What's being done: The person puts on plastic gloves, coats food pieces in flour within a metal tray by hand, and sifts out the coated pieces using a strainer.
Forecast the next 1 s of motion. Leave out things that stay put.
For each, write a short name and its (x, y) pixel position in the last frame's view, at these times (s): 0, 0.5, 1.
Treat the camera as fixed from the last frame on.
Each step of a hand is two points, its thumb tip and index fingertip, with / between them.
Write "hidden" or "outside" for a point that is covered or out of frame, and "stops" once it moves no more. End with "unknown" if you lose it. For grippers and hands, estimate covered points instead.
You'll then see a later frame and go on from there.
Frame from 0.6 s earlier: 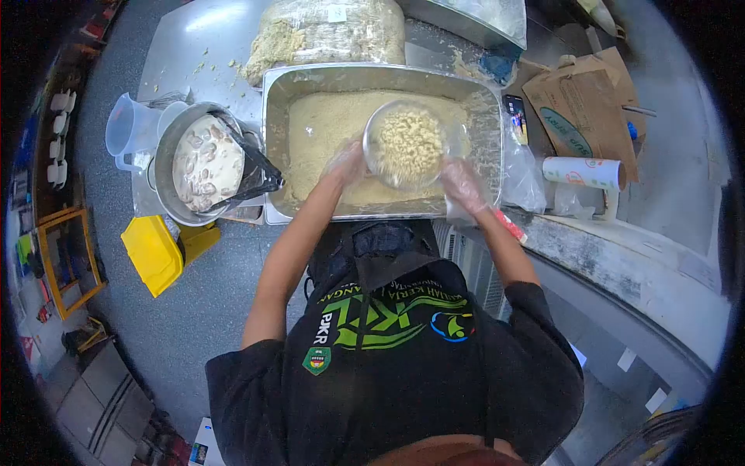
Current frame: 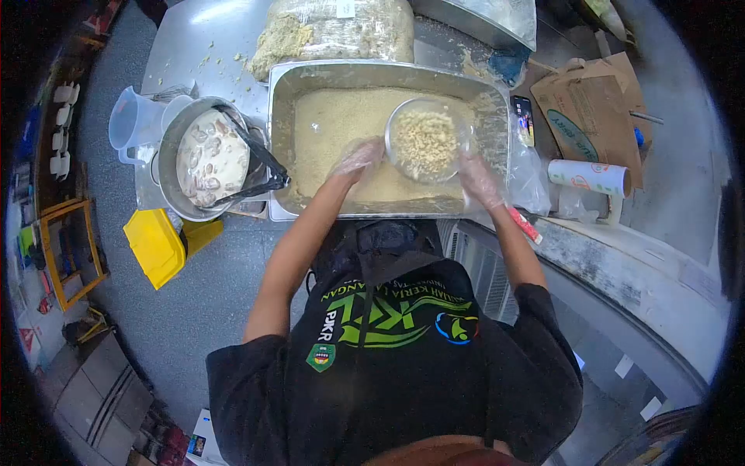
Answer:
round metal strainer with crumbs: (426, 140) (422, 139) (411, 133)
left hand: (382, 146)/(386, 151) (326, 113)/(319, 103) (370, 115)/(362, 106)
right hand: (465, 164)/(464, 154) (455, 164)/(458, 164) (445, 164)/(446, 159)

